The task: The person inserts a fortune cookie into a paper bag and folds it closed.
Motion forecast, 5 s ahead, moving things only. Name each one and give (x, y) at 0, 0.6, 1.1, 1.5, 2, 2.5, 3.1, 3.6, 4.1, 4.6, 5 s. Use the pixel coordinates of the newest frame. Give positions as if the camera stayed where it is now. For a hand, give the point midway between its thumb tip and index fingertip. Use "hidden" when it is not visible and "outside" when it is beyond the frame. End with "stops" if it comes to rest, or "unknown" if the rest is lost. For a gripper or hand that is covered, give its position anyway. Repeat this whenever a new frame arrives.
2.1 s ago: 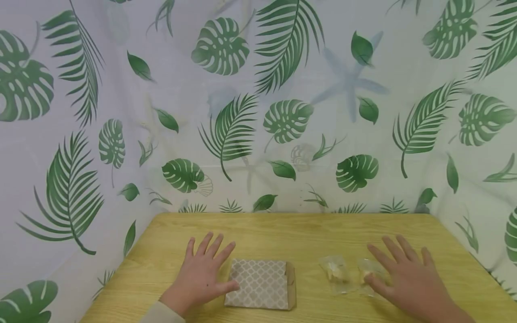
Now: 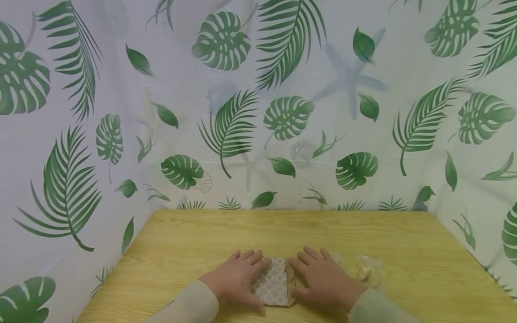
right hand: (294, 265) (292, 269) (292, 270) (294, 270) (294, 270) (292, 270) (297, 254) (292, 259) (290, 263) (291, 258) (291, 254)

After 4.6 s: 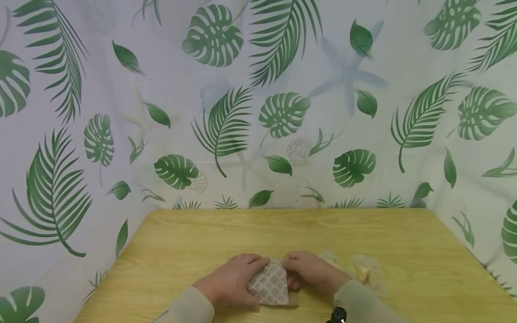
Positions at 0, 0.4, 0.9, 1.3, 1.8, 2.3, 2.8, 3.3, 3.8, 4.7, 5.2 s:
right hand: (288, 258) (288, 255) (288, 256) (289, 256) (288, 257) (293, 272) (292, 270) (291, 269) (291, 271) (296, 269) (309, 259)

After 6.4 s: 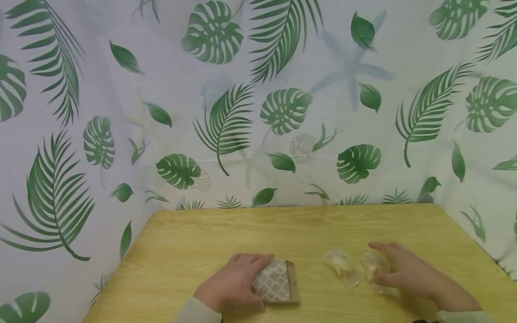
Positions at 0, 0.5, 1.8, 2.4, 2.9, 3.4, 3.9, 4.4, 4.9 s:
wrapped fortune cookie: (375, 270) (373, 271) (377, 270) (374, 271) (376, 267) (372, 263) (327, 270) (300, 278) (299, 282)
right hand: (367, 253) (375, 261) (373, 261) (374, 265) (374, 260) (367, 256) (327, 259) (311, 267) (303, 270)

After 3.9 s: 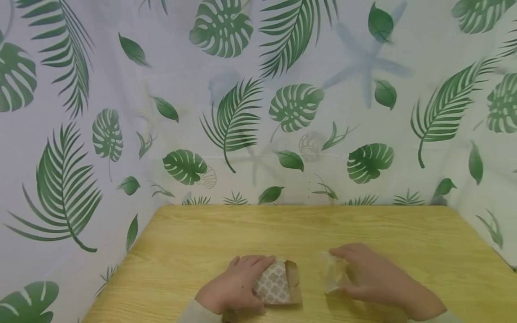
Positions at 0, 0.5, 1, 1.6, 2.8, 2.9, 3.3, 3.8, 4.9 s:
wrapped fortune cookie: (336, 273) (307, 280) (306, 283) (305, 285) (302, 283) (300, 283) (299, 282) stops
right hand: (335, 261) (318, 269) (311, 271) (317, 264) (318, 271) (315, 272) (312, 273) (311, 267) (334, 248)

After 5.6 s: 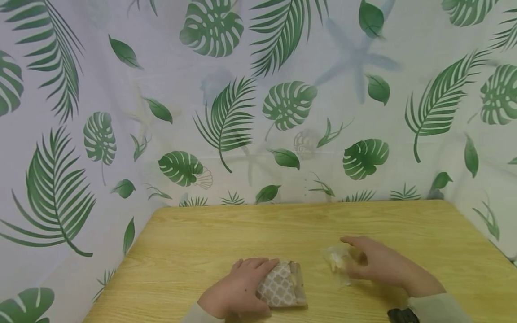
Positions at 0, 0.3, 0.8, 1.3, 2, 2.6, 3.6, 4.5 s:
wrapped fortune cookie: (339, 263) (339, 263) (340, 265) (339, 268) (337, 269) (337, 270) (319, 277) (307, 284)
right hand: (343, 248) (343, 254) (342, 256) (342, 260) (342, 261) (340, 262) (321, 269) (309, 276)

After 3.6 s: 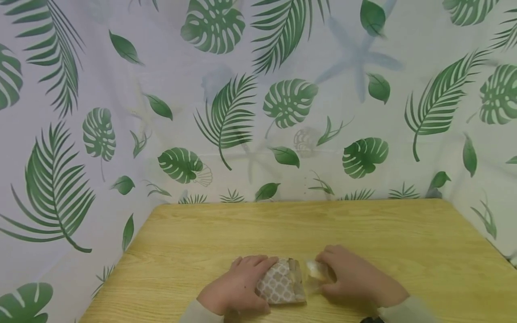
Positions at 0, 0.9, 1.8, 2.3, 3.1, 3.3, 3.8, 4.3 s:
patterned brown paper bag: (271, 282) (272, 283) (271, 282) (271, 282) (272, 277) (272, 272) (268, 250) (282, 258)
wrapped fortune cookie: (318, 273) (303, 278) (301, 276) (297, 274) (297, 271) (296, 262) (286, 229) (294, 233)
left hand: (281, 272) (283, 273) (283, 272) (282, 272) (282, 265) (282, 259) (278, 236) (286, 241)
right hand: (320, 267) (308, 273) (315, 274) (306, 275) (312, 262) (307, 253) (305, 241) (298, 251)

